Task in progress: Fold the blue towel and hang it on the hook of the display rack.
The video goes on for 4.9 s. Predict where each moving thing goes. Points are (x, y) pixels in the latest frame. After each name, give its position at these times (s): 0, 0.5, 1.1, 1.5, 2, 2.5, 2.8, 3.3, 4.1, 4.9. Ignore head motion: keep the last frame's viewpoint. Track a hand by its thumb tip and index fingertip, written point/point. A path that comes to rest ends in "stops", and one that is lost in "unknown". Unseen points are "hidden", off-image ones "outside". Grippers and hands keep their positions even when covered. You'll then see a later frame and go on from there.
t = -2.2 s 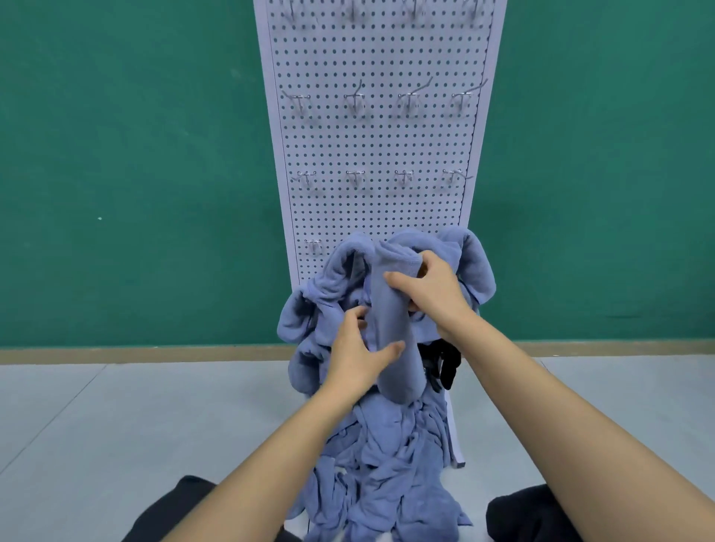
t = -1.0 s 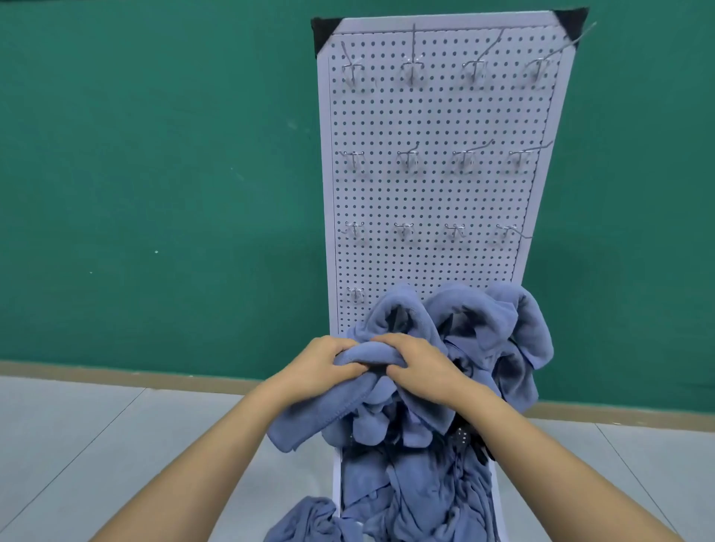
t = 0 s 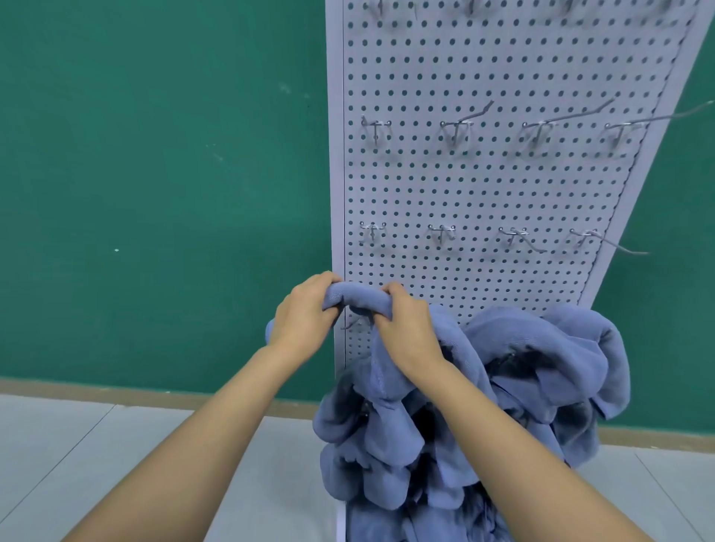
blue towel: (357, 297) (362, 327) (356, 349) stops
blue towel: (452, 341) (452, 341) (443, 338) (442, 328) (427, 345) stops
blue towel: (534, 352) (534, 352) (534, 352) (534, 352) (520, 332) (520, 317) (526, 320) (508, 339) (520, 357) (520, 357)
left hand: (334, 301)/(342, 288) (339, 346)/(348, 331) (431, 359)/(418, 314) (419, 344)/(421, 345) (486, 364)/(485, 321) (500, 344)/(490, 325) (502, 323)/(500, 301) (492, 356)/(485, 336) (491, 483)/(485, 462) outside
right hand: (381, 307)/(378, 305) (380, 345)/(379, 349) (456, 363)/(466, 327) (467, 349)/(470, 369) (530, 384)/(522, 354) (569, 319)/(544, 300) (556, 339)/(550, 331) (540, 366)/(532, 356) (537, 520)/(537, 485) outside

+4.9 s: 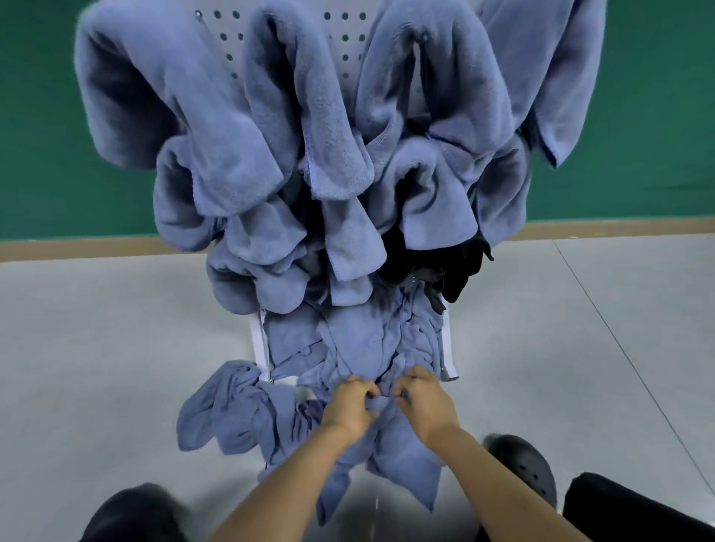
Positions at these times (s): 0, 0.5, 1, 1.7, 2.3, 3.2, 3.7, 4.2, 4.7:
blue towel: (391, 436) (402, 437) outside hidden (293, 525) (336, 384) (342, 415) (334, 462) hidden
left hand: (368, 408)/(375, 401) (414, 362)/(364, 351) (419, 237)/(429, 253) (163, 21)/(232, 86) (141, 162)/(216, 202) (120, 199)/(105, 152) (125, 257)/(137, 170) (36, 174)/(116, 192) (259, 187)/(268, 207)
right hand: (403, 395)/(399, 399) (420, 314)/(418, 314) (360, 135)/(362, 117) (445, 121)/(403, 144) (654, 16)/(547, 67) (562, 184)/(559, 137) (558, 212)/(543, 159) (616, 150)/(576, 175) (389, 168)/(433, 176)

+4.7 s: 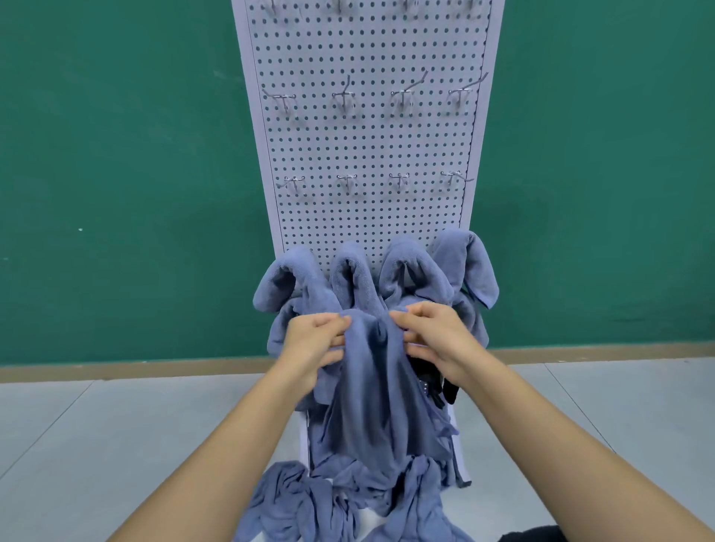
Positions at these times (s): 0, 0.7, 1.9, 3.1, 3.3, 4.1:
blue towel: (374, 386) (375, 380) (372, 367) (440, 217) (420, 261) (475, 182)
left hand: (348, 320)/(353, 326) (356, 310)/(374, 311) (378, 316)/(373, 298) (432, 230)/(427, 217) (415, 242)/(413, 241) (460, 175)/(479, 153)
right hand: (390, 314)/(402, 316) (386, 351)/(386, 310) (390, 301)/(375, 302) (491, 156)/(502, 167) (479, 213)/(494, 213) (530, 172)/(514, 149)

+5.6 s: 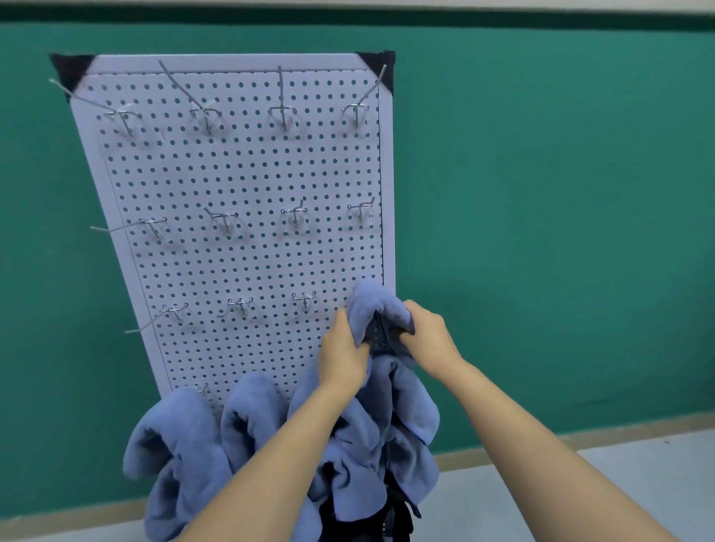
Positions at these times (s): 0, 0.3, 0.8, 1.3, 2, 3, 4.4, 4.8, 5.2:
left hand: (361, 339)/(356, 320) (363, 371)/(338, 339) outside outside outside outside (156, 519)/(189, 514) outside/(123, 528) outside
right hand: (407, 337)/(399, 325) (401, 369)/(414, 331) outside outside outside (267, 500)/(265, 504) (317, 512)/(308, 507) (388, 483)/(376, 494) (353, 515)/(333, 517)

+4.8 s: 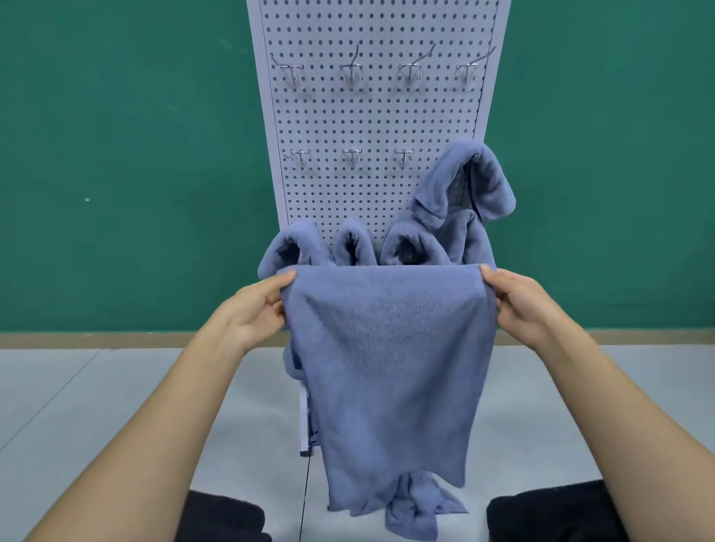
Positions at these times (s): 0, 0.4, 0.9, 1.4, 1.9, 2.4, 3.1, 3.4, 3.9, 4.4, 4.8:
blue towel: (389, 374) (383, 339) (362, 368) (387, 362) (373, 386) (375, 372) (380, 377) (376, 367) (372, 355) (402, 381) (377, 371)
left hand: (298, 271)/(304, 270) (316, 278)/(330, 290) (320, 306)/(328, 311) (299, 302)/(310, 299) (288, 299)/(283, 306) (279, 322)/(306, 315) (309, 291)/(310, 294) (368, 283)/(373, 289) (363, 280)/(381, 279) (390, 308)/(380, 300) (370, 299)/(362, 307)
right hand: (478, 266)/(470, 270) (459, 271)/(437, 283) (455, 303)/(446, 314) (458, 302)/(449, 305) (459, 302)/(467, 307) (466, 326)/(452, 318) (452, 292)/(449, 291) (379, 289)/(381, 292) (402, 295)/(402, 265) (393, 311)/(403, 317) (399, 309)/(416, 310)

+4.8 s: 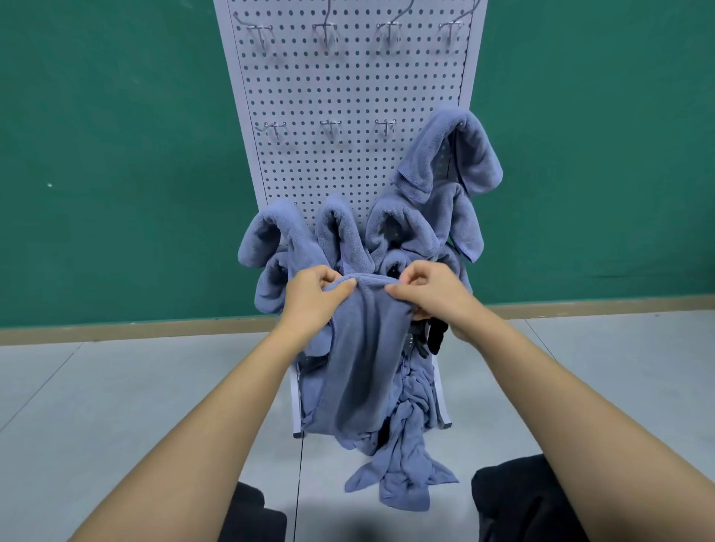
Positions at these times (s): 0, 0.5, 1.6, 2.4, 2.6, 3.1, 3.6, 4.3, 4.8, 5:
blue towel: (363, 352) (374, 344) (399, 241) (368, 235) (383, 210) (409, 86) (396, 134) (393, 143) (391, 164) (391, 164)
left hand: (353, 279)/(346, 288) (364, 285)/(362, 269) (394, 299)/(374, 278) (365, 227)/(360, 238) (382, 223)/(379, 216) (373, 94)/(383, 84) (364, 137)/(377, 115) (385, 165)/(374, 154) (368, 248)/(358, 237) (365, 334)/(363, 334)
right hand: (384, 289)/(401, 288) (384, 269)/(373, 265) (405, 196)/(418, 188) (379, 246)/(382, 207) (403, 223)/(392, 197) (435, 101)/(437, 86) (414, 144)/(416, 145) (398, 170)/(408, 155) (421, 267)/(425, 250) (411, 349)/(415, 335)

